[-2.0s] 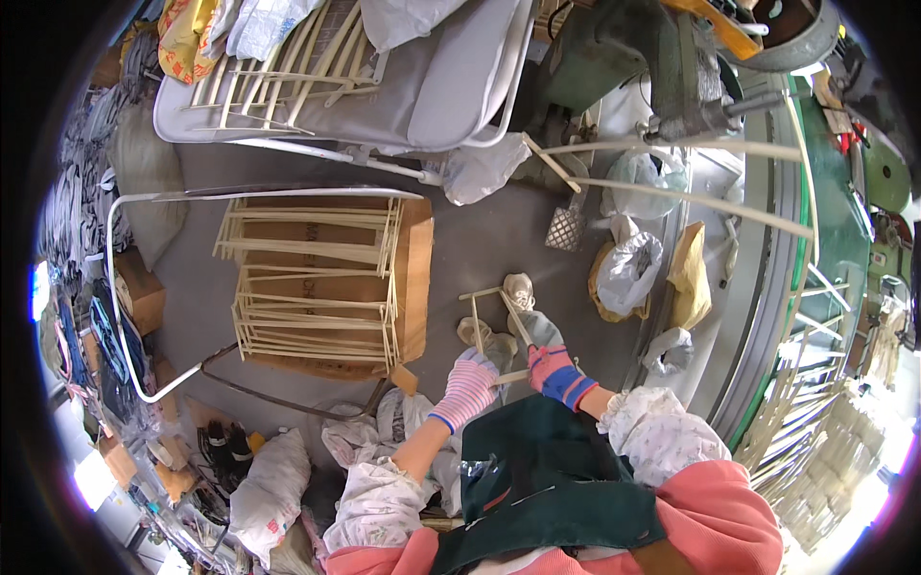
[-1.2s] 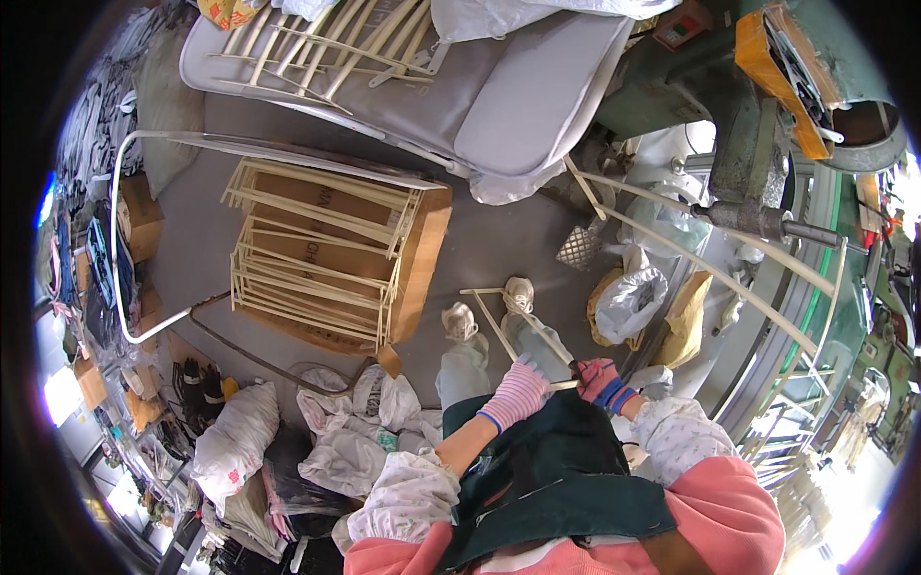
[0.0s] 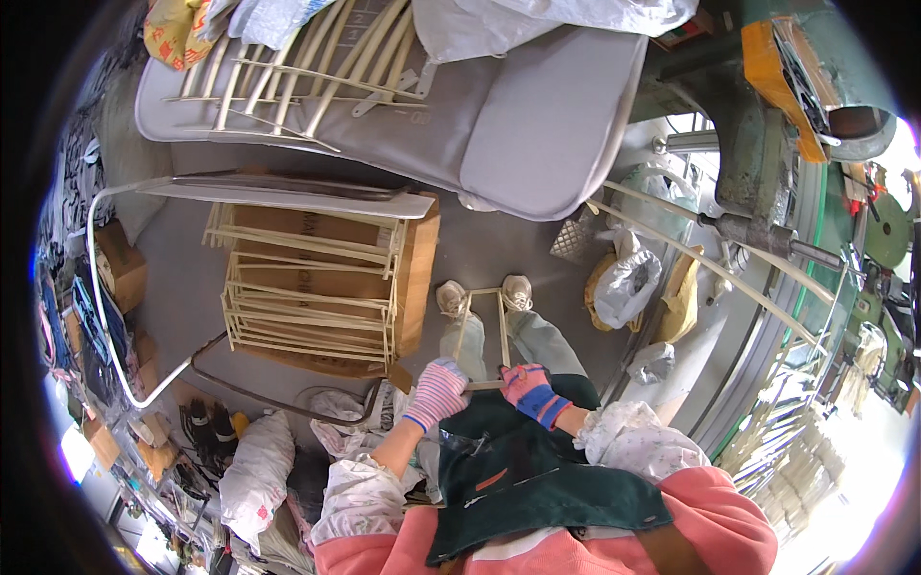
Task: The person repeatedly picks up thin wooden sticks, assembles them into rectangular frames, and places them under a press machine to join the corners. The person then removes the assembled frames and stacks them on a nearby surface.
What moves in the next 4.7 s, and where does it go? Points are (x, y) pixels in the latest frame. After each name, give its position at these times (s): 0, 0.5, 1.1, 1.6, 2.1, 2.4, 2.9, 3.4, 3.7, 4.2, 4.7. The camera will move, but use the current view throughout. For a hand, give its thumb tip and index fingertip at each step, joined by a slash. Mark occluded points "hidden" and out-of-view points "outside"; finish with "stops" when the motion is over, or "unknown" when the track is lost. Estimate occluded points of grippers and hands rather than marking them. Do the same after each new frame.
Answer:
cream rectangular stick frame: (482, 338) (489, 340) (439, 380) (455, 398) (473, 515) outside outside (670, 564) (699, 541) (708, 542) (707, 511)
left hand: (470, 393)/(461, 386) (478, 394)/(466, 383) (411, 451)/(405, 455) (381, 525)/(368, 522) (330, 527)/(308, 526) outside outside outside (644, 573)/(646, 565) (657, 574)/(657, 561) (665, 540)/(664, 525)
right hand: (504, 388)/(511, 376) (500, 382)/(499, 373) (596, 345)/(599, 329) (565, 295)/(579, 264) (619, 567)/(604, 550) outside outside outside/(668, 565) outside/(697, 565) (775, 507)/(743, 507) (766, 482)/(738, 490)

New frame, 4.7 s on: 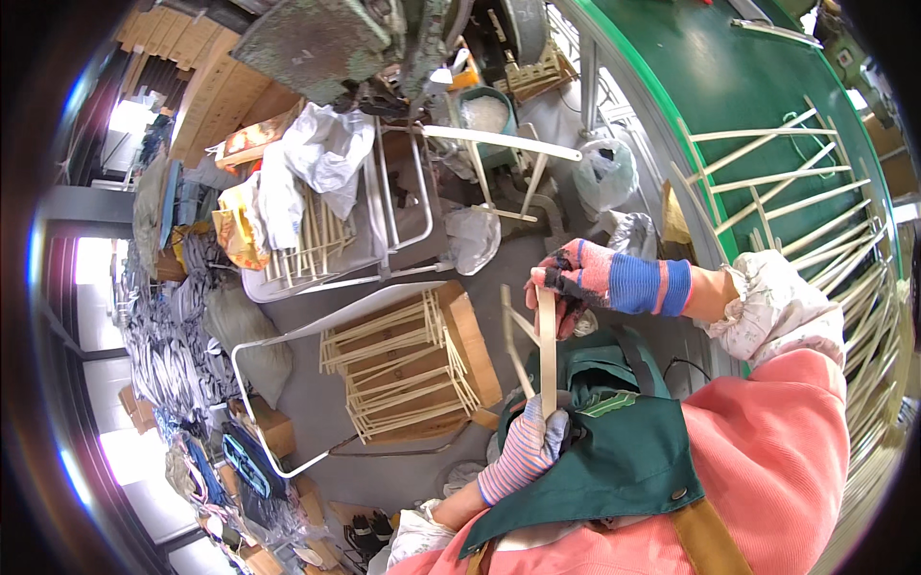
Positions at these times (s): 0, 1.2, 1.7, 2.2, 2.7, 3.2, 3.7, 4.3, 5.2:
cream rectangular stick frame: (540, 348) (490, 329) (454, 405) (401, 367) (442, 361) (404, 368) (411, 361) (450, 344) (450, 363)
left hand: (561, 413)/(559, 396) (407, 387)/(392, 364) (412, 416)/(423, 402) (415, 412)/(426, 402) (452, 406)/(460, 399) (364, 406)/(394, 404) (367, 382)/(396, 382) (364, 312)/(372, 284) (426, 340)/(409, 360)
right hand: (529, 274)/(533, 305) (484, 321)/(473, 335) (452, 385)/(428, 369) (405, 333)/(394, 336) (464, 305)/(462, 310) (427, 352)/(436, 345) (437, 342)/(442, 332) (444, 337)/(436, 336) (439, 392)/(431, 351)

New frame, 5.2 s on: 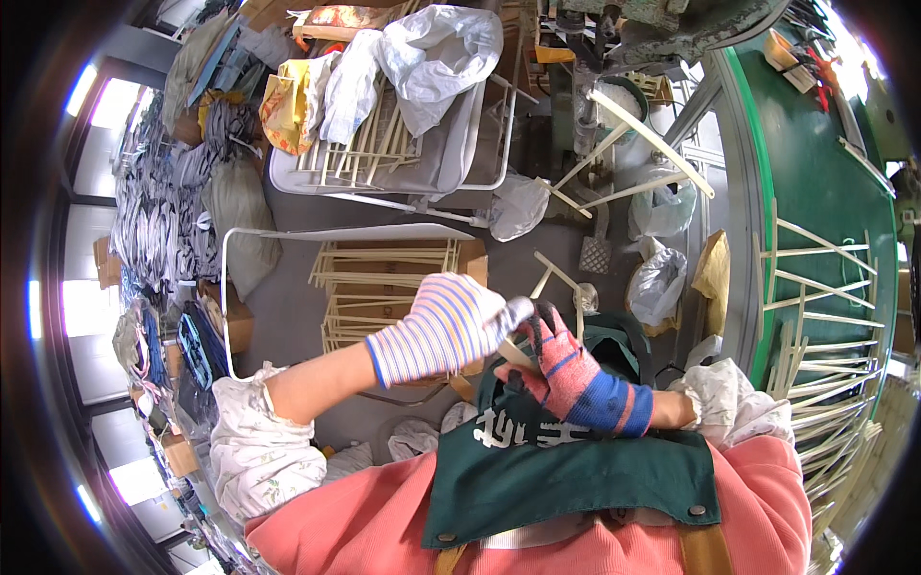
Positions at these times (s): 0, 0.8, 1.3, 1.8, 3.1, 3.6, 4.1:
cream rectangular stick frame: (532, 342) (570, 340) (522, 277) (507, 222) (569, 141) (569, 164) (567, 166)
cream rectangular stick frame: (619, 165) (619, 165) (619, 165) (619, 165) (621, 124) (605, 89) (605, 89)
left hand: (523, 311)/(484, 324) (544, 335)/(525, 356) (493, 276)/(513, 289) (520, 245)/(531, 252) (548, 156)/(542, 180) (566, 202)/(560, 216) (544, 202)/(554, 223)
right hand: (503, 369)/(510, 322) (552, 368)/(565, 356) (538, 293)/(513, 269) (571, 243)/(548, 223) (644, 150)/(620, 102) (635, 175)/(626, 157) (585, 195)/(571, 182)

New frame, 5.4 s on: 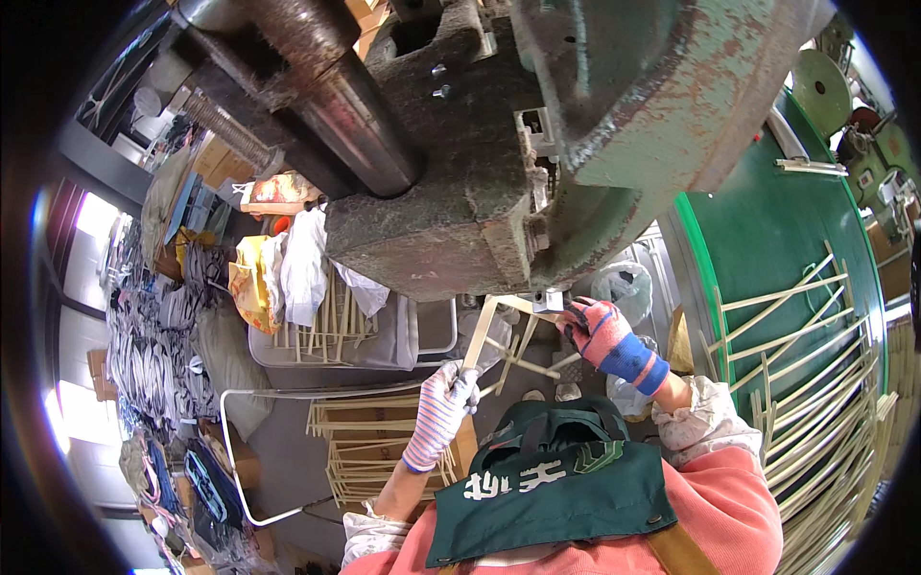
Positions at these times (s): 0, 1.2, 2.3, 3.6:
cream rectangular stick frame: (489, 349) (482, 353) (474, 355) (389, 419)
left hand: (472, 370)/(479, 374) (461, 364)/(474, 376) (454, 370)/(465, 375) (367, 434)/(352, 408)

